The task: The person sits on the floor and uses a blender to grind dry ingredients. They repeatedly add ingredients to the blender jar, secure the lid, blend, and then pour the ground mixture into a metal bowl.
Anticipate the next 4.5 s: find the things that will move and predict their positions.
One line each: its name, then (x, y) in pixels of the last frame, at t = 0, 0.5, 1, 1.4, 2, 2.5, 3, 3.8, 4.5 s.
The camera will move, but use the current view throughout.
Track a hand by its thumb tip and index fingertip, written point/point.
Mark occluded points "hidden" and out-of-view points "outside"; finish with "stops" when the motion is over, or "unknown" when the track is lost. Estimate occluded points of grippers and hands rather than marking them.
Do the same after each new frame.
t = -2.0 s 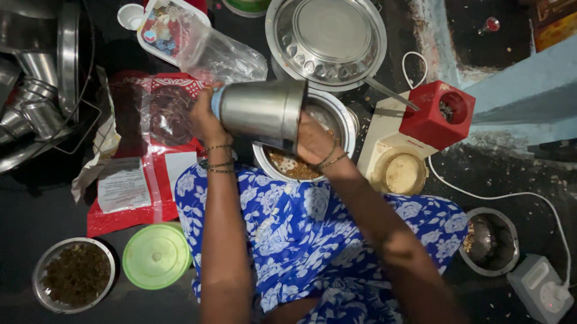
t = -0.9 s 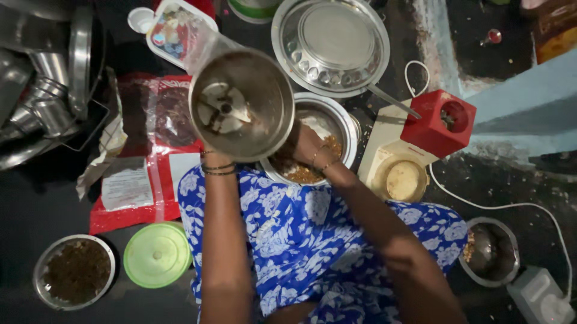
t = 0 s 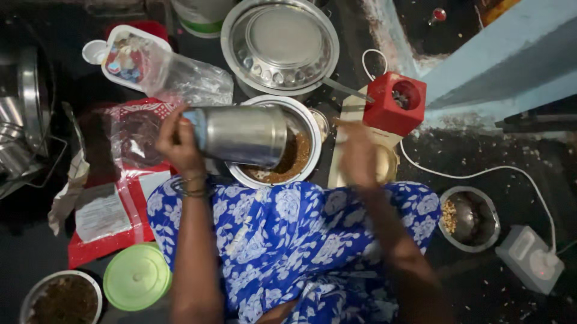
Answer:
steel blender jar: (237, 135) (260, 123) (309, 130) (350, 156) (353, 154) (355, 185) (364, 191) (441, 123) (437, 45)
small steel bowl: (469, 219) (469, 219) (480, 223) (526, 151) (443, 109) (543, 161) (475, 221) stops
left hand: (184, 121)/(184, 108) (212, 112)/(208, 98) (250, 130)/(262, 124) (298, 148)/(312, 148) (316, 147)/(337, 143) (328, 154)/(348, 159) (332, 159)/(348, 163) (349, 141)/(366, 148) (341, 163)/(333, 159)
right hand: (346, 141)/(340, 124) (486, 232)/(500, 243) (493, 241)/(514, 246) (543, 196)/(555, 202) (459, 179)/(462, 170) (543, 198)/(557, 195) (461, 252)/(476, 256) (467, 159)/(473, 149) (447, 71)/(470, 59)

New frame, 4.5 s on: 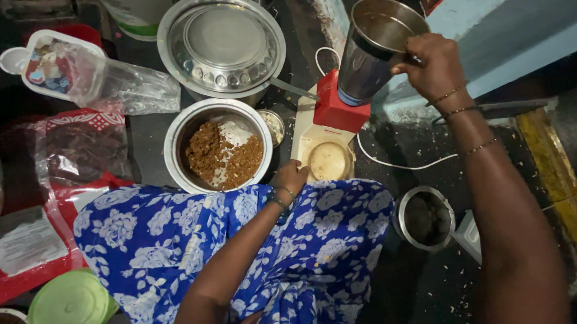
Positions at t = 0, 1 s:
steel blender jar: (379, 47) (380, 65)
right hand: (391, 72)/(411, 60) (373, 86)/(382, 86)

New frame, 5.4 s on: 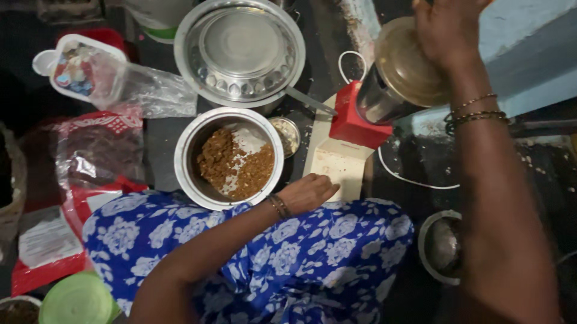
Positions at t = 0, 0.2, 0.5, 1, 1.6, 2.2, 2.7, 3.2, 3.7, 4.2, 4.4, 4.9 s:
left hand: (324, 196)/(338, 184) (314, 196)/(328, 180) (310, 193)/(322, 178) (310, 193)/(322, 178) (310, 194)/(322, 178) (310, 193)/(321, 178) (313, 190)/(321, 175) stops

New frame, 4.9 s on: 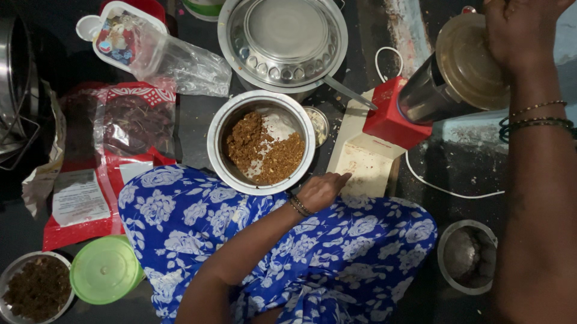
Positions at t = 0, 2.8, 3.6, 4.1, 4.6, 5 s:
translucent beige blender lid: (477, 62) hidden (482, 65) (494, 60) (502, 63) (452, 13)
left hand: (341, 183)/(349, 171) (410, 184)/(414, 168) (368, 189)/(382, 178) (382, 149)/(386, 129) (462, 106)/(462, 92) (417, 21)/(418, 9)

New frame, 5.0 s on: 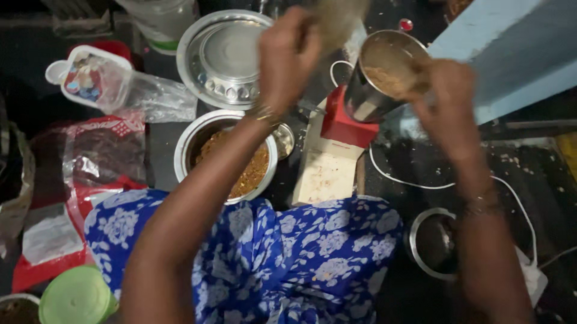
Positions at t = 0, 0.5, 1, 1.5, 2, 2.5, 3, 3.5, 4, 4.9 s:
steel blender jar: (384, 77) (390, 89) (389, 114) (388, 138) (322, 178) (313, 200) (319, 211) (323, 214) (329, 205) (323, 193)
translucent beige blender lid: (341, 20) (313, 158) (330, 171) (333, 172) (331, 171) stops
left hand: (313, 30)/(311, 19) (281, 147)/(285, 151) (301, 169)/(304, 171) (305, 168)/(308, 170) (270, 159)/(297, 158) (268, 164)/(292, 160) (283, 169)/(294, 172) (289, 173)/(299, 178) (291, 173)/(300, 177) (285, 176)/(303, 178)
right hand: (404, 98)/(418, 69) (393, 131)/(393, 127) (396, 151)/(394, 147) (394, 176)/(393, 175) (331, 227)/(319, 212) (327, 210)/(317, 191) (322, 236)/(313, 219) (326, 244)/(326, 231) (322, 216)/(313, 203) (325, 211)/(315, 208)

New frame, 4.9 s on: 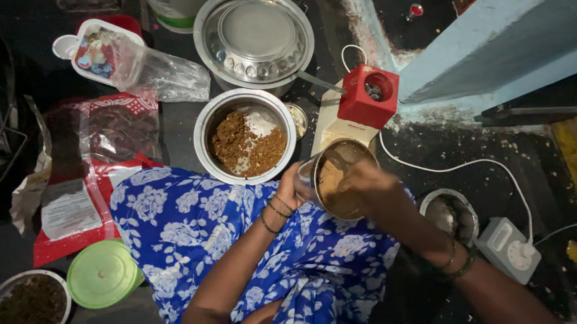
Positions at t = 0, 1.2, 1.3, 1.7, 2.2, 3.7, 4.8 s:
steel blender jar: (339, 179) (333, 178) (335, 173) (348, 146) (419, 51) (416, 60) hidden
left hand: (300, 162)/(318, 164) (299, 157)/(316, 159) (298, 157)/(316, 158) (309, 145)/(334, 148) (324, 177)/(323, 184) (325, 167)/(326, 171) (407, 109)/(413, 90)
right hand: (354, 192)/(345, 188) (361, 185)/(358, 178) (356, 200)/(350, 189) (362, 186)/(365, 187) (421, 74)/(433, 55) (416, 86)/(423, 83) unknown

